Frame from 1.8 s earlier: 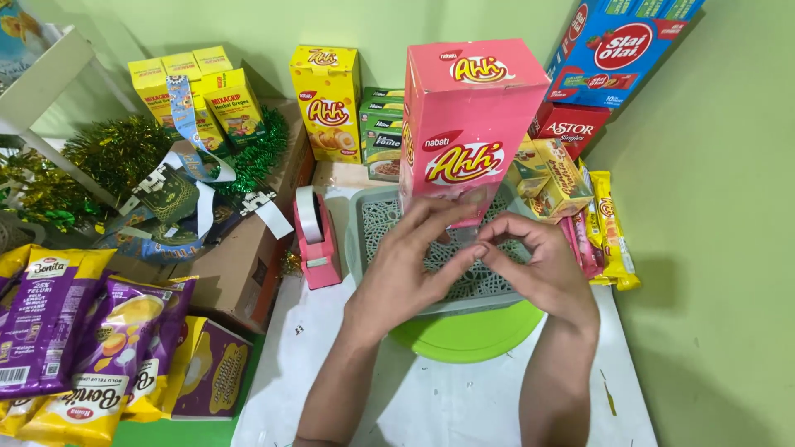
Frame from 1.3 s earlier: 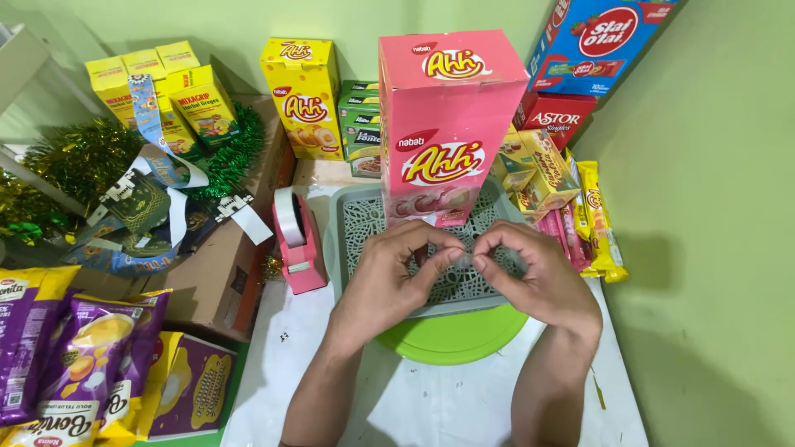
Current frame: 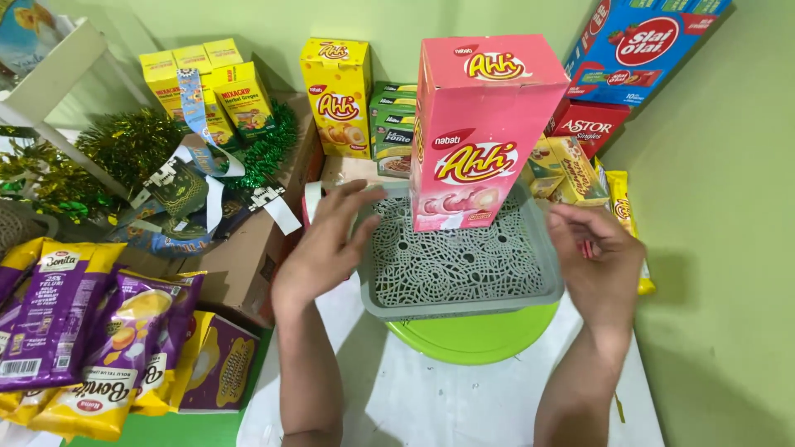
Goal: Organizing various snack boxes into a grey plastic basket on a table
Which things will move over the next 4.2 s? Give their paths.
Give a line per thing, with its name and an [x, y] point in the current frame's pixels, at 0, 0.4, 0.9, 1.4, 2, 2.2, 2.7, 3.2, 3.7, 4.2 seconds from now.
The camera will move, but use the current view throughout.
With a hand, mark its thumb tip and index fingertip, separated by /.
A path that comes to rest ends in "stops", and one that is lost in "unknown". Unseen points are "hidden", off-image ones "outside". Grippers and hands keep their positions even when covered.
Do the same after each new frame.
pink Nabati Ahh snack box: [478, 138] [478, 138] [480, 134] [487, 127] [505, 125] [511, 123] [549, 135] [567, 146] [534, 142] [541, 144]
grey plastic lattice basket: [460, 251] [457, 247] [457, 248] [450, 240] [453, 232] [457, 229] [469, 216] [474, 216] [465, 209] [468, 202]
small piece of clear tape: [544, 207] [460, 223] [517, 223] [567, 210] [589, 208] [583, 207] [577, 204] [572, 204] [559, 207] [510, 242]
left hand: [378, 219]/[390, 193] [409, 229]/[410, 213] [379, 236]/[366, 187] [357, 243]/[351, 190] [390, 238]/[333, 185] [398, 232]/[343, 178] [421, 238]/[382, 179] [400, 216]/[394, 178] [377, 185]/[375, 165] [502, 268]/[501, 247]
right hand: [548, 215]/[553, 205] [466, 242]/[463, 235] [520, 230]/[519, 222] [574, 215]/[575, 205] [594, 211]/[597, 201] [589, 209]/[591, 200] [582, 208]/[584, 198] [576, 207]/[578, 198] [558, 210]/[562, 199] [522, 236]/[523, 236]

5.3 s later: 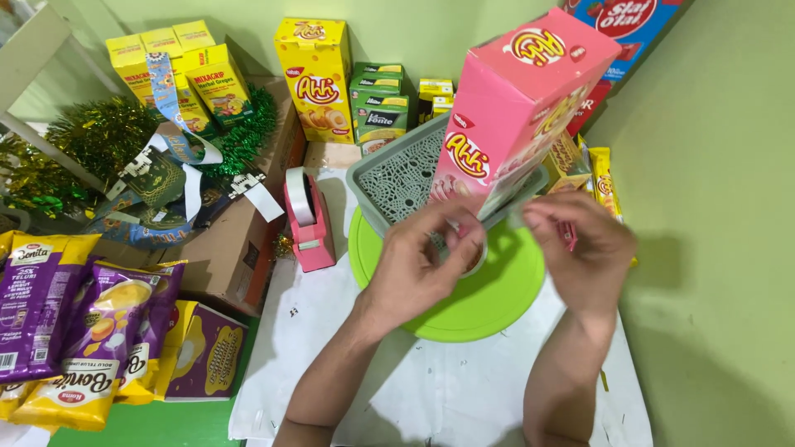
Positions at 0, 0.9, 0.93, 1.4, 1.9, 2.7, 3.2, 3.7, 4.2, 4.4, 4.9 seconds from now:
small piece of clear tape: [515, 219] [494, 224] [494, 224] [492, 221] [489, 222] [486, 221] [491, 218] hidden hidden hidden hidden
left hand: [481, 237]/[481, 217] [471, 254]/[425, 154] stops
right hand: [529, 211]/[528, 203] [497, 229]/[519, 216] [497, 229]/[518, 217] [497, 227]/[498, 219] [495, 230]/[491, 218] [495, 224]/[486, 220] [496, 222]/[492, 216] [503, 220]/[500, 216] [500, 228]/[495, 219] [498, 227]/[488, 222] [515, 218]/[504, 212]

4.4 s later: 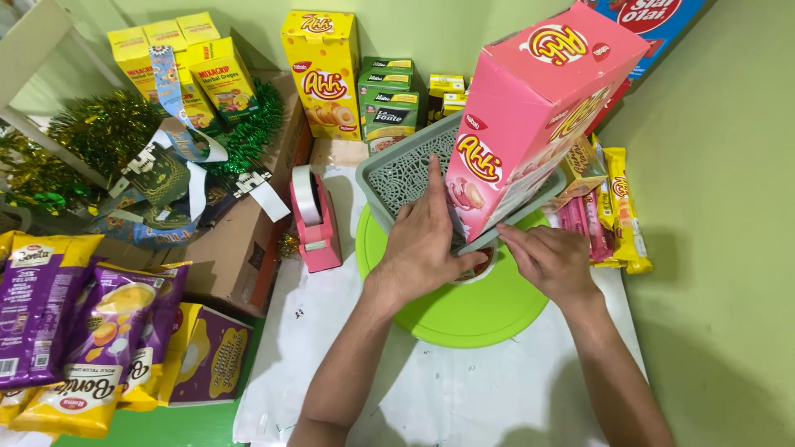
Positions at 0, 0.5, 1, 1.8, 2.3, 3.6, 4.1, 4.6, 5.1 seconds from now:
pink Nabati Ahh snack box: [534, 119] [531, 120] [532, 120] [509, 123] [508, 117] [491, 100] [492, 93] [486, 97] [486, 97]
grey plastic lattice basket: [460, 183] [459, 182] [456, 192] [440, 221] [447, 223] [458, 217] stops
left hand: [483, 264]/[431, 158] [485, 263]/[432, 159] [435, 216]/[380, 137] [339, 168]/[323, 130] [352, 169]/[333, 138] [435, 202]/[406, 150] [462, 245]/[415, 170] [459, 252]/[415, 170] [461, 253]/[414, 169]
right hand: [508, 233]/[498, 228] [526, 223]/[514, 217] [514, 265]/[520, 256] [557, 211]/[562, 189] [531, 248]/[543, 208] [473, 211]/[518, 156] [452, 223]/[494, 165] [450, 223]/[499, 160] [451, 226]/[489, 173]

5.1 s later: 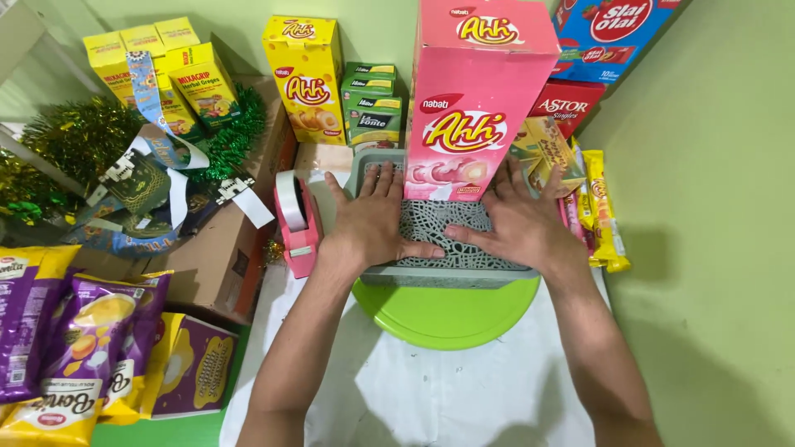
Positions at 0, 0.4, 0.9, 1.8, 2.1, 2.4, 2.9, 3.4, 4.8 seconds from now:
right hand: [437, 231]/[474, 178] [439, 230]/[477, 177] [438, 228]/[475, 173] [451, 228]/[499, 173] [420, 264]/[424, 213] [404, 268]/[418, 204] [393, 279]/[413, 210] [395, 281]/[414, 212] [403, 284]/[417, 214]

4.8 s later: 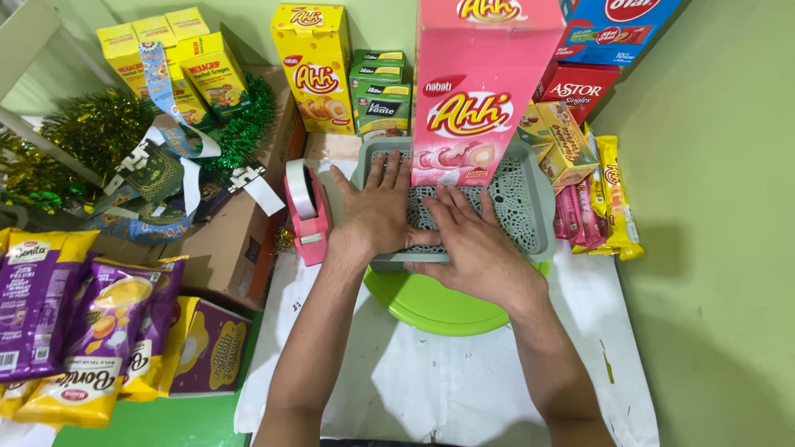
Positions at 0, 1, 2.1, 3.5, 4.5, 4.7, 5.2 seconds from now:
pink Nabati Ahh snack box: [475, 91] [475, 91] [475, 91] [482, 86] [548, 110] [549, 108] [541, 103]
grey plastic lattice basket: [455, 205] [455, 205] [455, 205] [452, 209] [468, 196] stops
left hand: [447, 239]/[407, 164] [458, 243]/[409, 165] [456, 244]/[407, 160] [449, 243]/[404, 150] [490, 240]/[462, 189] [490, 239]/[461, 189] [495, 244]/[459, 192]
right hand: [411, 269]/[425, 200] [448, 207]/[485, 158] [451, 206]/[492, 156] [456, 205]/[498, 159] [540, 180]/[533, 191] [537, 186]/[533, 180] [559, 182]/[558, 179]

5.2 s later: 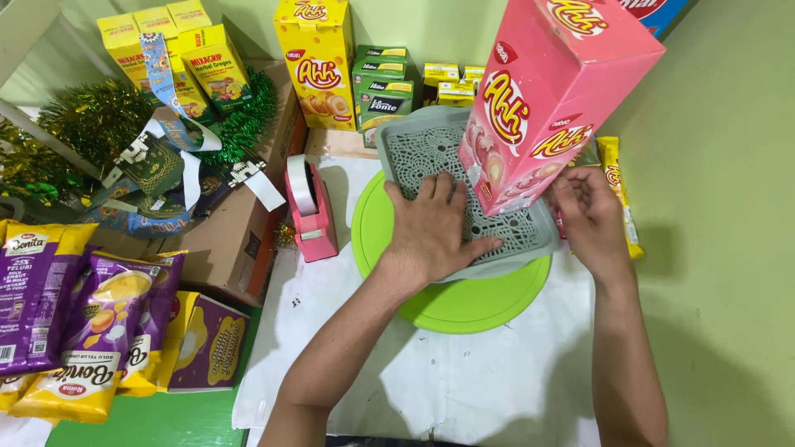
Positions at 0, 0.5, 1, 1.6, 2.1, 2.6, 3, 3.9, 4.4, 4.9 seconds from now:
pink Nabati Ahh snack box: [544, 99] [525, 94] [489, 70] stops
left hand: [496, 240]/[460, 188] [426, 236]/[411, 204] [422, 244]/[421, 213] [321, 258]/[273, 214] [324, 258]/[272, 215] [314, 263]/[265, 215] [317, 257]/[265, 212] [308, 255]/[271, 212] stops
right hand: [560, 180]/[559, 176] [547, 205]/[559, 187] [531, 145]/[536, 138] [359, 269]/[348, 237] [301, 233]/[310, 204] [293, 227]/[302, 209] [304, 245]/[301, 243] [302, 244]/[300, 255] [305, 245]/[306, 259] [309, 245]/[308, 257]

